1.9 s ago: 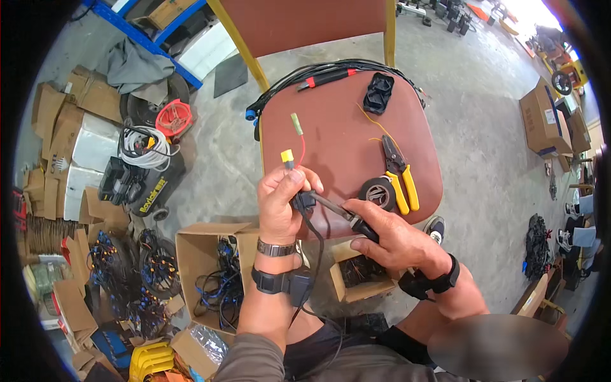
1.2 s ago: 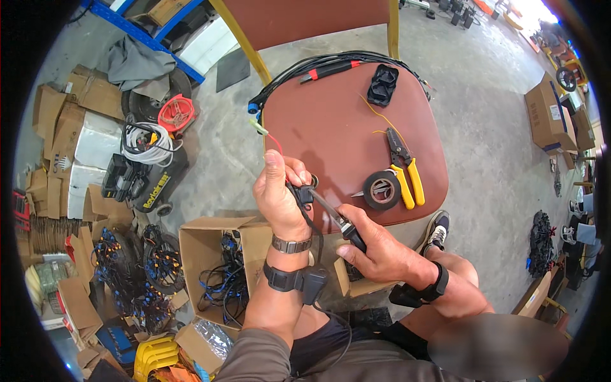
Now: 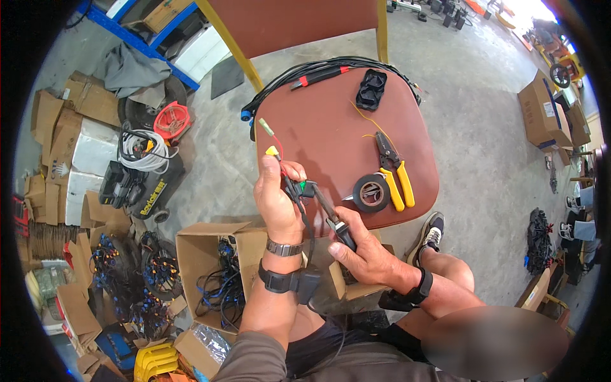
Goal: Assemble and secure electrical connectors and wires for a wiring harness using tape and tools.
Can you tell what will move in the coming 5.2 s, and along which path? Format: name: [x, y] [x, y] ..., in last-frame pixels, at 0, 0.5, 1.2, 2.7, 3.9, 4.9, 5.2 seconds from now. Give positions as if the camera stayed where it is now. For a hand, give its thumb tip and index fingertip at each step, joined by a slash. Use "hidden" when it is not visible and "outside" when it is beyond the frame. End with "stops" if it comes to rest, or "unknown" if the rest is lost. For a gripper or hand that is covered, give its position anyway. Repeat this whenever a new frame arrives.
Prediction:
black wiring harness with yellow connector and fuse holder: [294, 191] [285, 193] [263, 190] [324, 199] [343, 207] [328, 200] [333, 201]
long-nose pliers with black and gray handles: [337, 224] [333, 225] [346, 214] [413, 152] stops
small green blade fuse: [303, 185] [292, 190] [273, 187] [334, 195] [354, 201] [328, 199] [323, 201]
left hand: [257, 158]/[287, 177] [250, 161]/[278, 180] [227, 163]/[258, 177] [324, 180]/[332, 171] [343, 195]/[352, 178] [325, 183]/[348, 175] [325, 181]/[344, 170]
right hand: [333, 249]/[333, 212] [332, 248]/[328, 215] [356, 230]/[341, 209] [349, 210]/[351, 203] [351, 214]/[361, 218] [342, 225]/[354, 207] [336, 236]/[350, 195]

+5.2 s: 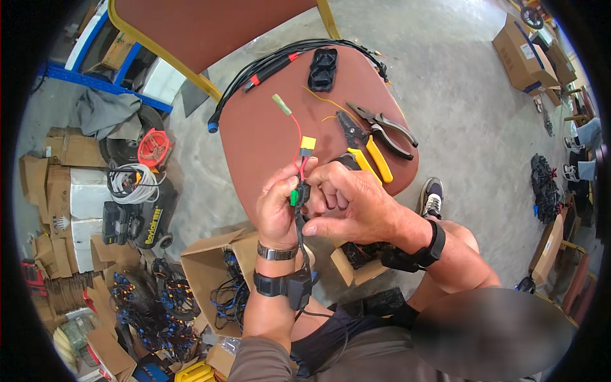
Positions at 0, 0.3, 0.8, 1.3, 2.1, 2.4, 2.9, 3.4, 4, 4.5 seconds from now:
black wiring harness with yellow connector and fuse holder: [302, 196] [300, 195] [293, 192] [289, 187] [297, 190] [294, 192] [306, 191] [297, 185] [280, 182] [280, 182]
long-nose pliers with black and gray handles: [380, 125] [380, 125] [380, 125] [377, 125] [338, 162] [340, 158] [349, 151] [325, 192] [320, 207] [322, 206]
small green blade fuse: [294, 198] [290, 196] [282, 192] [297, 187] [306, 188] [303, 187] [317, 192] [308, 183] [288, 178] [287, 179]
left hand: [290, 177]/[310, 161] [288, 175]/[306, 155] [279, 173]/[293, 153] [277, 170]/[283, 155] [294, 186]/[299, 165] [287, 188]/[293, 167] [309, 199]/[306, 174] [298, 187]/[288, 169] [285, 186]/[273, 172] [286, 188]/[272, 172]
right hand: [311, 231]/[315, 187] [306, 232]/[307, 173] [304, 226]/[297, 170] [389, 146]/[386, 120] [335, 187]/[328, 176] [338, 185]/[324, 169] [343, 178]/[332, 164] [326, 214]/[318, 206] [323, 226]/[316, 202] [323, 226]/[319, 203]

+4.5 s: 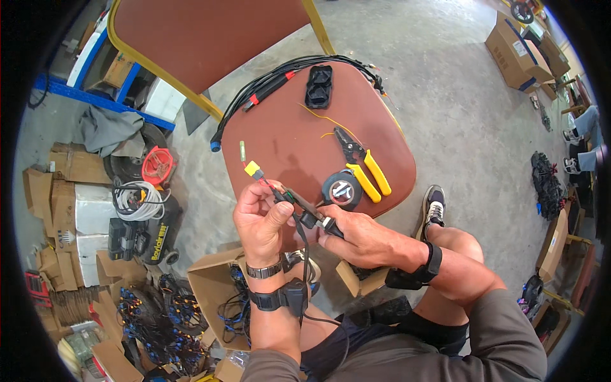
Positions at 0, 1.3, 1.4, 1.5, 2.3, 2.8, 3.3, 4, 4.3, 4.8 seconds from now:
black wiring harness with yellow connector and fuse holder: [283, 200] [296, 217] [296, 217] [298, 218] [300, 216] [323, 226] [355, 274] [357, 297] stops
long-nose pliers with black and gray handles: [324, 221] [341, 220] [342, 220] [344, 220] [350, 220] [372, 235] [408, 282] [390, 278] [383, 285] [380, 287]
small green blade fuse: [289, 196] [303, 206] [304, 206] [305, 206] [310, 210] [336, 225] [365, 273] [365, 294] stops
left hand: [288, 206]/[275, 190] [329, 218]/[319, 221] [330, 218]/[320, 221] [332, 219]/[321, 222] [319, 222]/[312, 221] [319, 222]/[330, 227] [349, 271]/[357, 275] [351, 291]/[361, 287] [358, 292]/[367, 288] [356, 290]/[366, 284]
right hand: [325, 240]/[322, 218] [350, 242]/[342, 209] [352, 241]/[341, 207] [354, 241]/[343, 208] [360, 240]/[351, 212] [378, 254]/[375, 236] [407, 290]/[401, 270] [383, 288]/[381, 276] [373, 296]/[371, 283] [377, 295]/[368, 284]

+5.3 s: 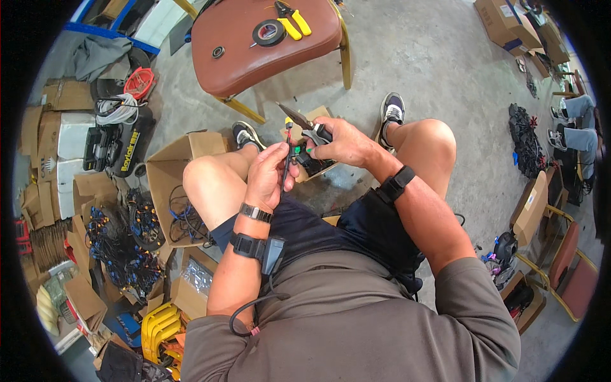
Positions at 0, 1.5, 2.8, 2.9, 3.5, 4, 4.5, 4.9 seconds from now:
black wiring harness with yellow connector and fuse holder: [291, 153] [292, 164] [296, 171] [301, 168] [296, 164] [300, 158] [290, 158] [277, 163]
long-nose pliers with black and gray handles: [312, 131] [322, 115] [314, 144] [315, 144] [309, 145] [314, 141] [309, 143] [314, 141]
small green blade fuse: [297, 150] [297, 169] [301, 171] [302, 171] hidden hidden [295, 154] [281, 158]
left hand: [282, 143]/[295, 145] [288, 164]/[290, 157] [286, 177]/[277, 163] [299, 189]/[294, 178] [291, 170]/[292, 150] [304, 173]/[302, 150] [274, 145]/[279, 142] [260, 149]/[266, 148]
right hand: [314, 153]/[310, 143] [311, 142]/[310, 116] [314, 163]/[311, 159] [314, 162]/[311, 158] [309, 157]/[307, 162] [313, 155]/[310, 160] [308, 154]/[307, 163] [314, 154]/[309, 136]

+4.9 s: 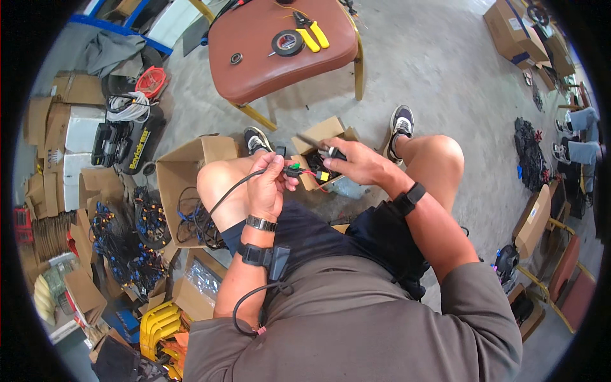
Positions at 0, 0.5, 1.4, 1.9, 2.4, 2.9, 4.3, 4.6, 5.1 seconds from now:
long-nose pliers with black and gray handles: [327, 151] [324, 162] [323, 163] [323, 164] [325, 165] [328, 168] [331, 177] [327, 173] [328, 173]
left hand: [275, 156]/[280, 156] [271, 153]/[275, 154] [274, 151]/[275, 152] [276, 151]/[277, 153] [298, 167]/[292, 155] [310, 168]/[309, 169] [314, 184]/[308, 181] [309, 169]/[305, 169] [314, 167]/[301, 171]
right hand: [327, 164]/[323, 146] [332, 173]/[319, 145] [332, 174]/[319, 143] [332, 175]/[318, 145] [331, 176]/[332, 161] [337, 180]/[338, 167] [335, 189]/[336, 174] [328, 185]/[333, 174] [328, 187]/[333, 173]

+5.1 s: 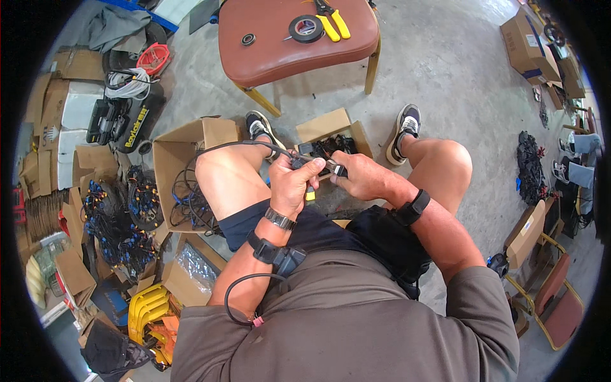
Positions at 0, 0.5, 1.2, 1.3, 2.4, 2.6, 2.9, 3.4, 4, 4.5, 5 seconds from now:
black wiring harness with yellow connector and fuse holder: [296, 163] [293, 166] [280, 159] [280, 159] [278, 159] [278, 159] [279, 159] [283, 158] [270, 150] [251, 150] [269, 158]
long-nose pliers with black and gray handles: [334, 167] [334, 170] [333, 163] [332, 163] [329, 163] [330, 164] [331, 162] [335, 141] [336, 146] [303, 130] [287, 120]
left hand: [321, 160]/[308, 164] [319, 164]/[308, 168] [301, 159]/[297, 156] [301, 160]/[295, 155] [297, 161]/[291, 153] [299, 161]/[293, 155] [299, 164]/[292, 158] [302, 164]/[297, 159] [295, 159]/[283, 137] [280, 163]/[270, 130] [299, 181]/[289, 169]
right hand: [333, 182]/[338, 168] [334, 182]/[339, 170] [331, 179]/[335, 172] [330, 179]/[334, 170] [333, 175]/[325, 153] [333, 177]/[327, 157] [333, 173]/[328, 154] [334, 154]/[336, 143] [333, 159]/[338, 149] [290, 154]/[293, 132] [279, 141]/[269, 120]

